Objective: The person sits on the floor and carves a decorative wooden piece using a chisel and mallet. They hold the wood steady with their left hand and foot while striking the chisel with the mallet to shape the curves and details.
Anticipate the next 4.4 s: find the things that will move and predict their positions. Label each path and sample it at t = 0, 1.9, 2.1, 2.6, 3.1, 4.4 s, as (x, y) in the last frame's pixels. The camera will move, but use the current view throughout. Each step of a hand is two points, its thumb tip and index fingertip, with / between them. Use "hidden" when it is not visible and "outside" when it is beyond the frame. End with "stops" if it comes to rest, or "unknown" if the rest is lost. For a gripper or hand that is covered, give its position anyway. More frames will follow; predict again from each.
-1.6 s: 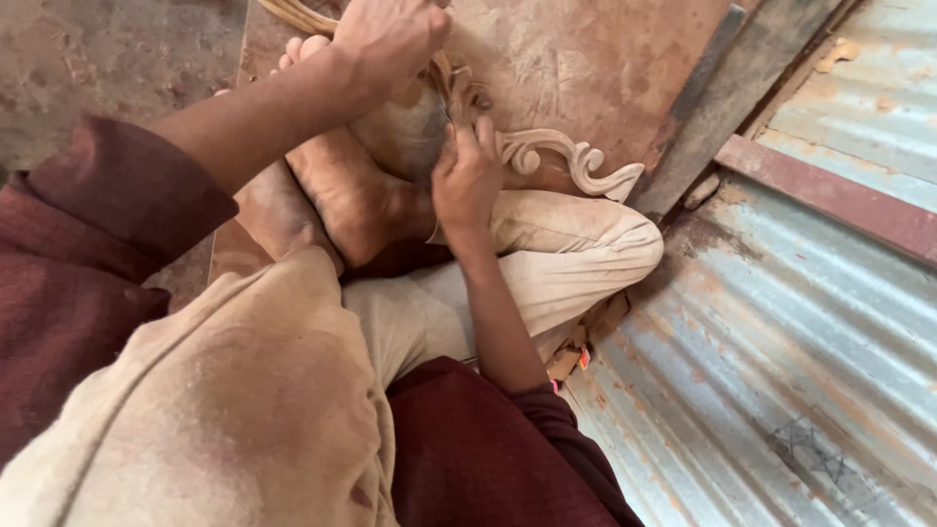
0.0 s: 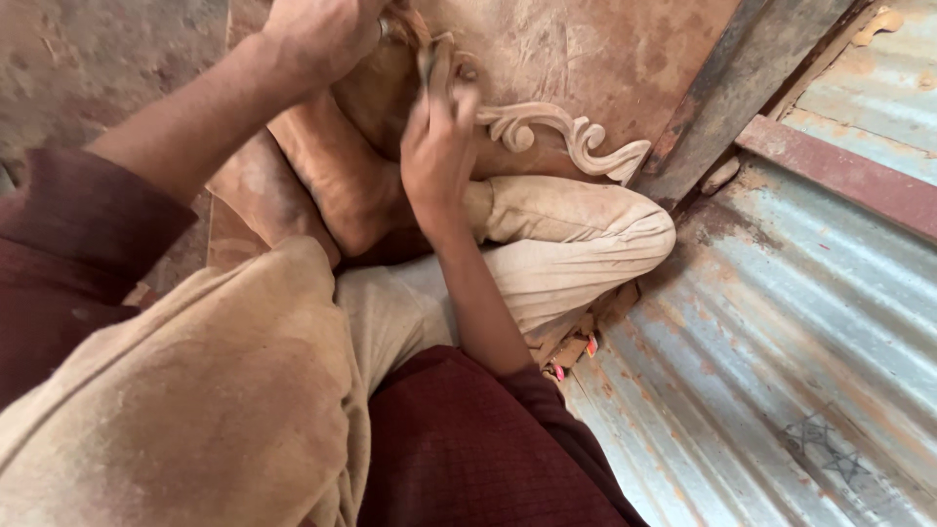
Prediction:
carved wooden scroll piece: (410, 22) (406, 19) (406, 24) (406, 24) (407, 23) outside
small flat metal scraper: (439, 70) (435, 59) (437, 54) (495, 146) (456, 105) (456, 61)
left hand: (359, 20)/(357, 23) (370, 7)/(370, 3) (377, 11)/(383, 5) unknown
right hand: (420, 98)/(431, 75) (430, 103)/(450, 67) (432, 115)/(437, 106) (492, 110)/(490, 94) (445, 113)/(461, 117) (445, 60)/(457, 86)

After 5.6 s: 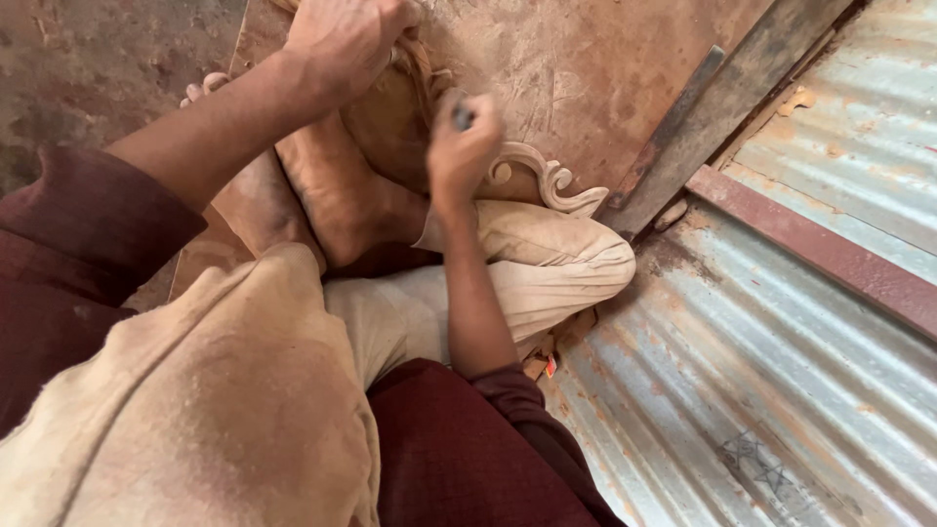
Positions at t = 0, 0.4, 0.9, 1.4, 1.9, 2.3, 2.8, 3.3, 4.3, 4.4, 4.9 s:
carved wooden scroll piece: (411, 53) (418, 70) (420, 74) (423, 70) (424, 74) (420, 61) (424, 71) stops
small flat metal scraper: (461, 116) (451, 148) (482, 126) (459, 137) (474, 148) (456, 137) (448, 144) (464, 122) (453, 150) (471, 140) (477, 137)
left hand: (394, 44)/(399, 44) (402, 47)/(405, 48) (404, 54)/(410, 53) (403, 49)/(410, 47) (405, 50)/(418, 48) (409, 51)/(413, 48) (402, 52)/(416, 49) (401, 53)/(414, 51) (398, 55)/(410, 57) (396, 55)/(407, 58) (397, 66)/(401, 62)
right hand: (456, 109)/(468, 132) (452, 118)/(464, 133) (459, 114)/(465, 136) (460, 114)/(472, 132) (468, 114)/(472, 136) (459, 149)/(451, 120) (448, 146)/(439, 124) (463, 153)/(455, 135) (457, 157)/(447, 145) (459, 162)/(458, 139) (467, 158)/(480, 120)

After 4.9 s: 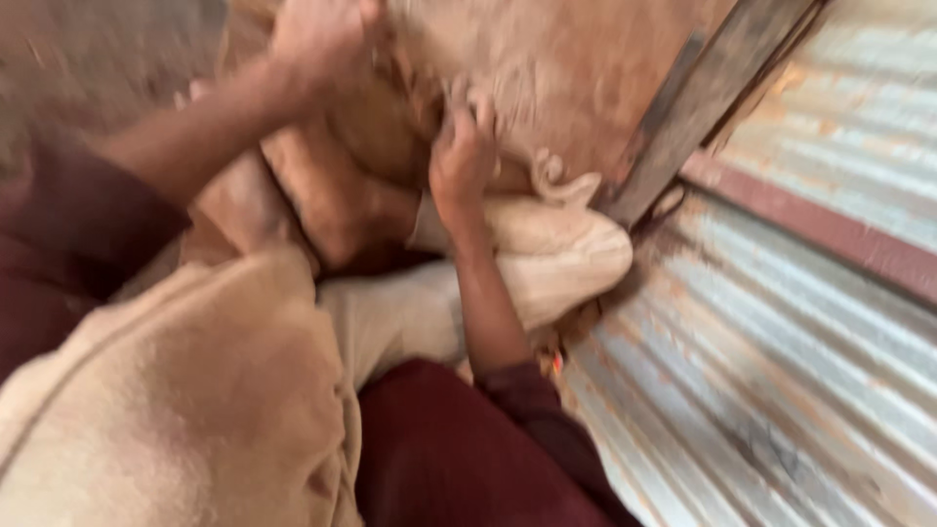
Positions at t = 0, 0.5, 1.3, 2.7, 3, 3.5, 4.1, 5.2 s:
carved wooden scroll piece: (388, 47) (388, 58) (391, 52) (392, 31) (395, 36) (395, 44) (396, 39) (394, 27)
small flat metal scraper: (452, 110) (428, 134) (446, 111) (448, 99) (453, 105) (481, 124) (469, 106) (466, 163)
left hand: (367, 46)/(371, 42) (370, 27)/(373, 24) (363, 36)/(364, 33) (360, 19)/(368, 20) (357, 19)/(366, 19) (352, 24)/(363, 19) (359, 25)/(368, 16) (459, 141)/(471, 116)
right hand: (445, 133)/(453, 92) (436, 134)/(433, 129) (452, 117)/(449, 105) (443, 138)/(449, 117) (452, 137)/(452, 121) (454, 141)/(453, 124) (456, 132)/(457, 110) (471, 137)/(456, 140)

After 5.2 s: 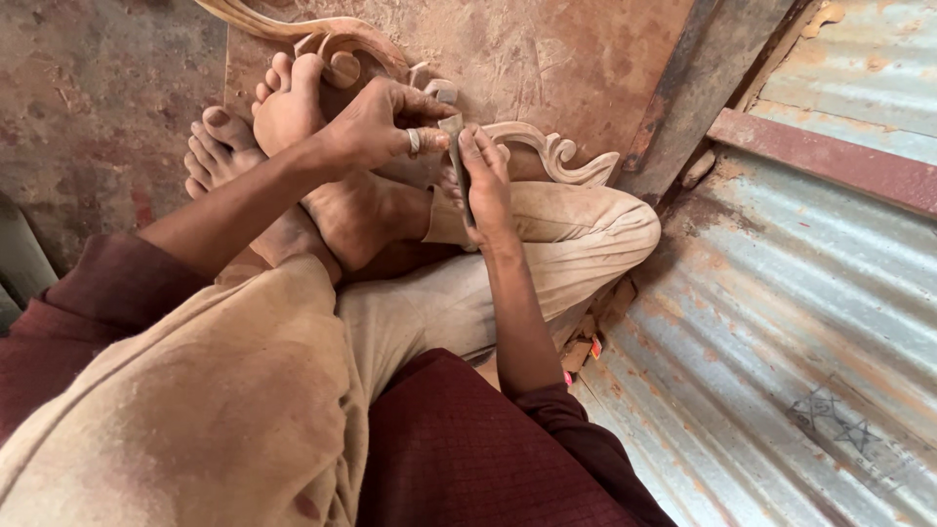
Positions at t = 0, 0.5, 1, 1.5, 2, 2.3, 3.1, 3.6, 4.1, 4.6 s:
carved wooden scroll piece: (366, 37) (366, 37) (366, 37) (361, 35) (352, 27) (352, 29) (356, 34) (357, 37) (348, 39) (339, 30)
small flat metal scraper: (458, 164) (447, 166) (446, 170) (443, 141) (440, 116) (460, 141) (468, 133) (440, 136) (427, 123) (436, 121)
left hand: (447, 142)/(458, 115) (435, 172)/(431, 155) (432, 164)/(426, 150) (397, 92)/(423, 74) (403, 87)/(412, 77) (401, 92)/(409, 81) (402, 99)/(418, 82) (402, 93)/(412, 80) (398, 99)/(408, 88) (398, 98)/(409, 77)
right hand: (461, 136)/(446, 142) (435, 170)/(426, 157) (423, 172)/(428, 143) (434, 124)/(445, 125) (438, 114)/(443, 115) (440, 119)/(445, 113) (448, 123)/(450, 117) (428, 127)/(433, 111) (426, 111)/(427, 100) (424, 114)/(428, 102)

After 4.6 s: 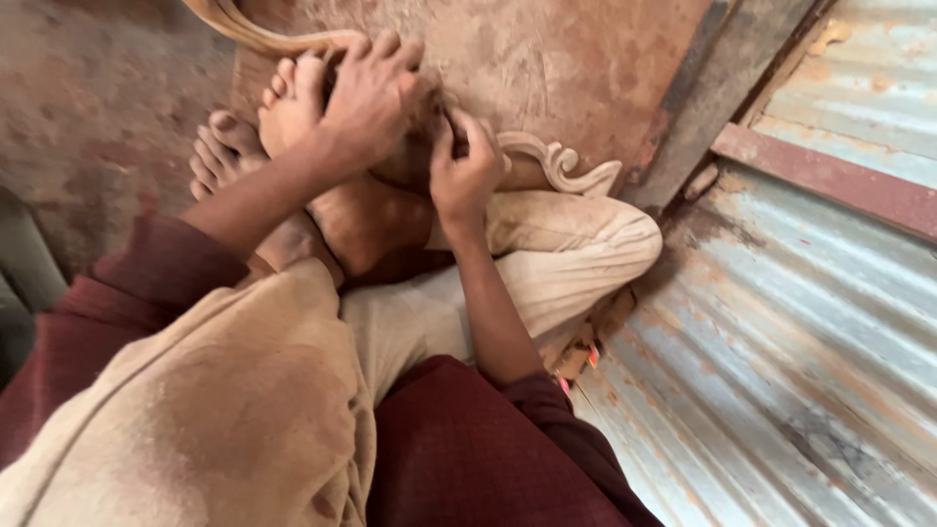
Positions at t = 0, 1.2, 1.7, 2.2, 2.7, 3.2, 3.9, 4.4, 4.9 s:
small flat metal scraper: (452, 132) (447, 148) (457, 126) (462, 147) (454, 134) (478, 142) (471, 144) (486, 140) (463, 126)
right hand: (441, 124)/(446, 113) (440, 117)/(448, 114) (453, 129)/(453, 118) (457, 125)/(458, 119) (452, 124)/(460, 122) (460, 126)/(468, 125) (461, 128)/(471, 127) (469, 117)/(480, 117) (449, 126)/(457, 124)

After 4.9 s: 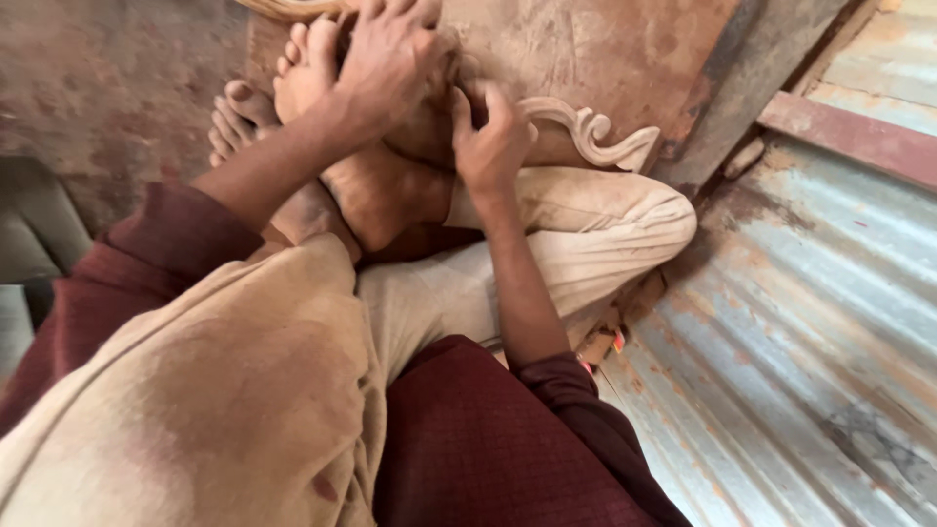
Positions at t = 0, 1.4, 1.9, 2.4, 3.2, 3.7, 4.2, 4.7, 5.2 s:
carved wooden scroll piece: (381, 9) (383, 15) (353, 53) (372, 50) (367, 48) outside outside (446, 74) (459, 64)
small flat metal scraper: (473, 102) (487, 111) (508, 144) (481, 140) (498, 153) (559, 133) (543, 91) stops
left hand: (426, 71)/(436, 60) (423, 80)/(445, 43) (427, 114)/(442, 84) (308, 53)/outside (271, 51)/outside (310, 27)/outside (358, 69)/(301, 4) (376, 148)/(341, 109) (387, 147)/(361, 125)
right hand: (457, 103)/(466, 101) (476, 95)/(483, 93) (493, 105)/(505, 104) (462, 131)/(478, 127) (501, 116)/(503, 100) (541, 115)/(581, 88) (535, 85)/(575, 51) (527, 69)/(540, 48) (537, 82)/(545, 67)

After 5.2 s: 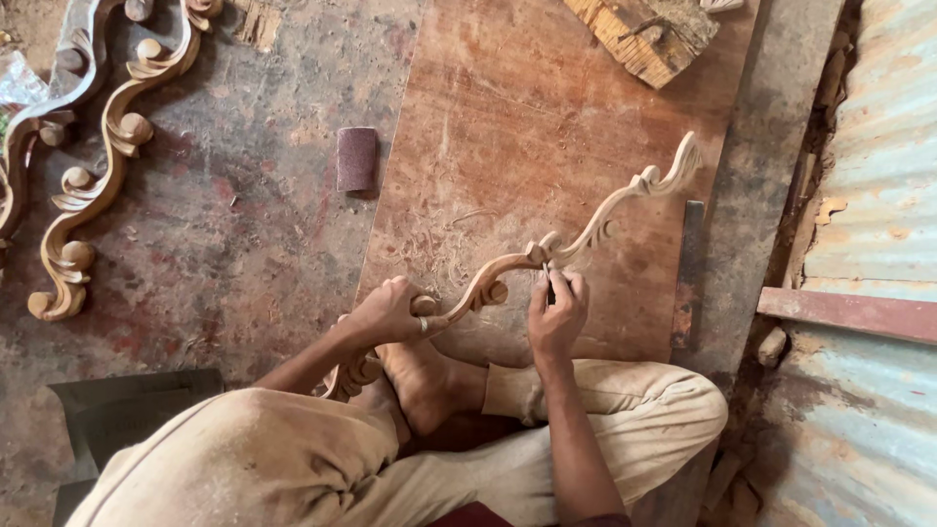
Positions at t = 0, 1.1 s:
small flat metal scraper: (549, 284) (544, 266)
left hand: (439, 327)/(425, 316) (460, 322)/(440, 312)
right hand: (545, 276)/(551, 267) (532, 265)/(534, 247)

